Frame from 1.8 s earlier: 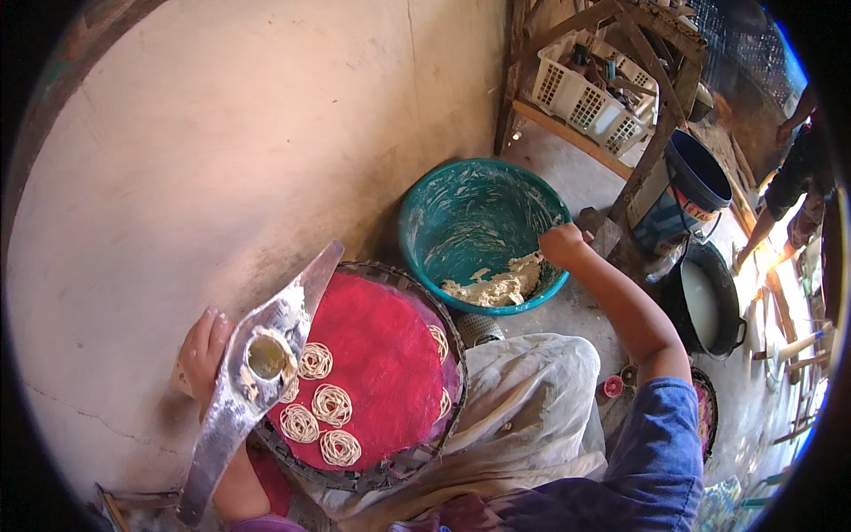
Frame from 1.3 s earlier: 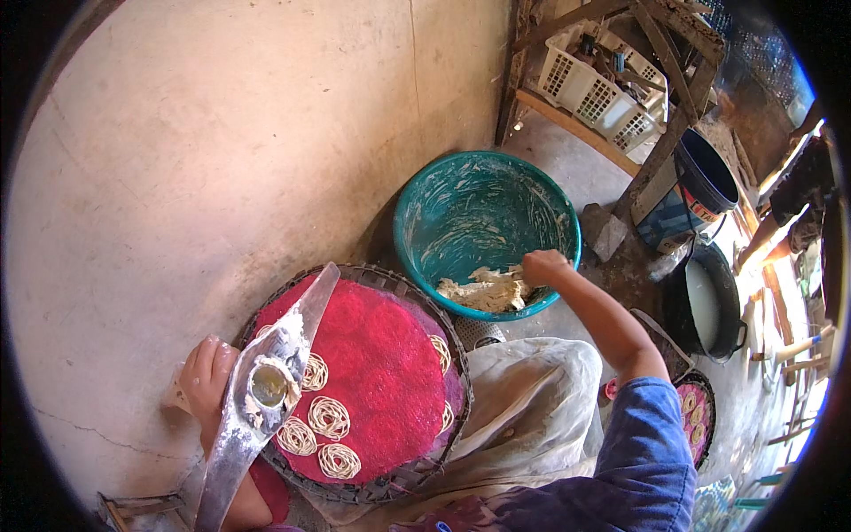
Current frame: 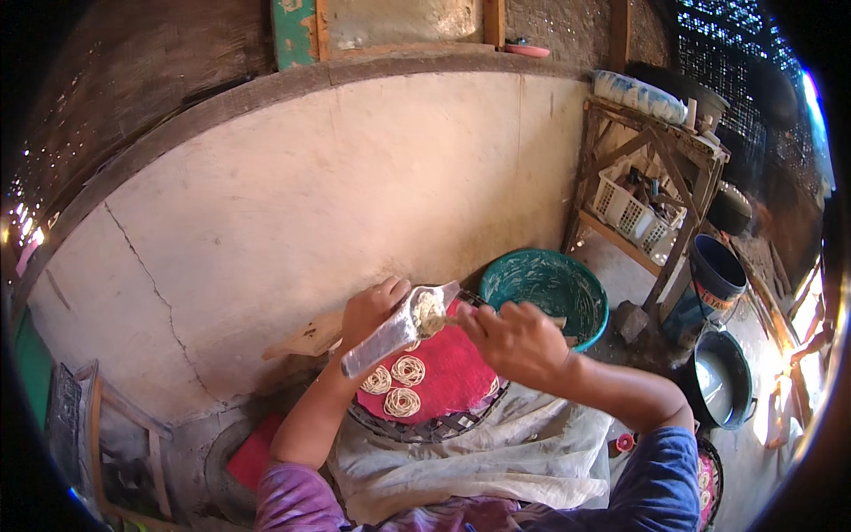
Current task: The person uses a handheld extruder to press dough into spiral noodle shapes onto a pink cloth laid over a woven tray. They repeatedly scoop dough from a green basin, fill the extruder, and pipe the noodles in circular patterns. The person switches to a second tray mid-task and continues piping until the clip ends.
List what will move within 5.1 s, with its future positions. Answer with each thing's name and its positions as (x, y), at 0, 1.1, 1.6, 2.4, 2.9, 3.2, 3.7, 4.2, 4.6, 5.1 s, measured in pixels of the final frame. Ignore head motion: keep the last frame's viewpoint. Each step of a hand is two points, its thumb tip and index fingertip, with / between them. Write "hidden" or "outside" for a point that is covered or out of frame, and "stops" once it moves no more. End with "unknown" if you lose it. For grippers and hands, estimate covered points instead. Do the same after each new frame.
dark wooden extruder body with brass cylinder: (418, 315) (367, 262) (380, 295) (435, 395) (445, 361) (438, 364) (440, 369) (472, 350) (485, 346) (489, 350)
light wooden extruder plunger: (312, 338) hidden (456, 375) (451, 369) (455, 326) (441, 339) (446, 344) (476, 324) (489, 321) (490, 327)
dough-covered spatula: (444, 321) (537, 316) (567, 346) stops
left hand: (416, 317)/(402, 297) (370, 271)/(352, 252) (389, 298)/(392, 289) (474, 422)/(486, 384) (349, 286)/(375, 285) (338, 295)/(357, 301) (345, 297)/(361, 306) (371, 280)/(393, 286) (391, 278)/(404, 287) (401, 286)/(413, 298)
right hand: (489, 336)/(472, 312) (548, 328)/(548, 324) (497, 348)/(447, 367) (487, 401)/(473, 350) (502, 322)/(495, 367) (479, 331)/(480, 360) (489, 337)/(494, 373) (514, 318)/(513, 360) (521, 313)/(540, 359) (525, 328)/(542, 366)

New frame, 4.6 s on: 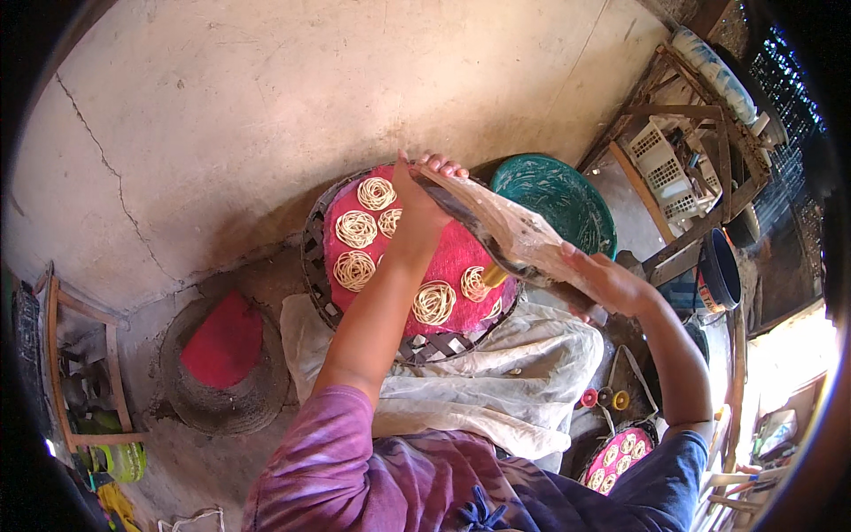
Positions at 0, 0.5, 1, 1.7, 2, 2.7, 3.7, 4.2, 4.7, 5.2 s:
dark wooden extruder body with brass cylinder: (507, 263) (506, 268) (475, 240) (451, 239) (462, 230) (499, 220) (504, 236) (451, 284) (348, 371) (409, 374)
light wooden extruder plunger: (519, 234) (515, 239) (484, 213) (462, 214) (470, 205) (509, 198) (506, 210) (462, 214) (366, 403) (335, 401)
woven tray with pink cloth: (412, 263) (412, 263) (412, 263) (412, 263) (412, 263) (412, 263) (412, 263) (409, 264) (412, 256) (394, 256)
left hand: (401, 146)/(418, 161) (411, 158)/(424, 177) (375, 131)/(393, 145) (357, 136)/(364, 151) (375, 135)/(385, 151) (412, 127)/(420, 139) (413, 137)/(410, 153) (311, 92)/(317, 135) (246, 276)/(264, 353) (177, 284)/(209, 351)
right hand: (566, 239)/(563, 298) (558, 257)/(558, 304) (531, 220)/(534, 276) (504, 222)/(513, 274) (512, 216)/(520, 265) (545, 201)/(558, 252) (550, 206)/(510, 223) (514, 233)/(504, 206) (505, 289)/(497, 292) (411, 356)/(378, 369)

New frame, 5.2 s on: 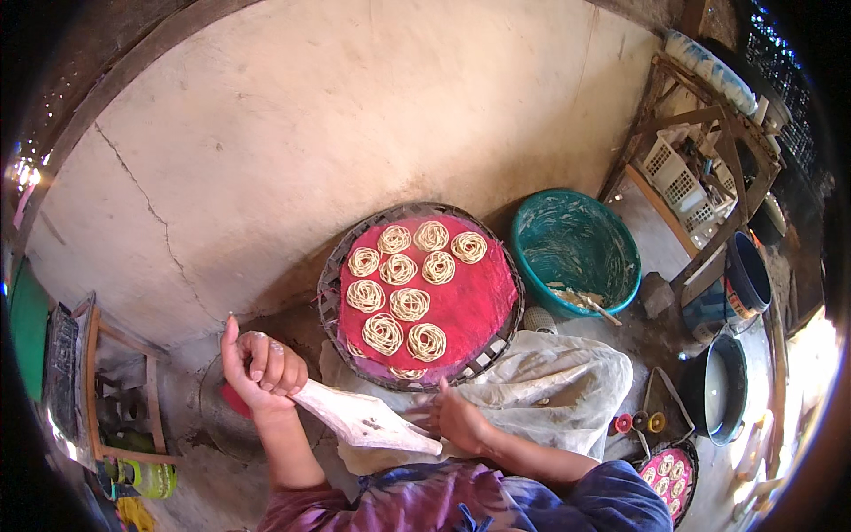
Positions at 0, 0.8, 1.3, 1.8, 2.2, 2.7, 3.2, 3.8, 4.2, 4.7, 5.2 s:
dark wooden extruder body with brass cylinder: (433, 399) (493, 401) (425, 291) (399, 178) (496, 224) (437, 244) (456, 244) (486, 254) (409, 206) (456, 183) (408, 175)
light wooden extruder plunger: (363, 420) (465, 392) (607, 291) (513, 209) (409, 190) (376, 208) (382, 211) (366, 242) (306, 269) (337, 251) hidden
dough-covered spatula: (594, 307) (594, 307) (594, 307) (584, 303) (577, 301) (592, 302) (560, 289) (552, 258) (541, 254) (510, 232) (570, 298)
left hand: (227, 316)/(253, 372) (476, 386)/(483, 368) (440, 307)/(435, 291) (441, 183)/(444, 175) (489, 212)/(490, 195) (436, 229)/(429, 218) (459, 243)/(456, 209) (492, 247)/(491, 240) (427, 217)/(422, 202) (454, 185)/(454, 176) (428, 176)/(424, 149)
right hand: (439, 387)/(409, 400) (485, 339)/(456, 298) (640, 198)/(640, 172) (586, 266)/(587, 259) (594, 304)/(596, 302) (604, 300)/(607, 301) (581, 294)/(583, 297) (608, 279)/(599, 261) (588, 290)/(585, 258) (537, 289)/(533, 262) (582, 300)/(585, 296)

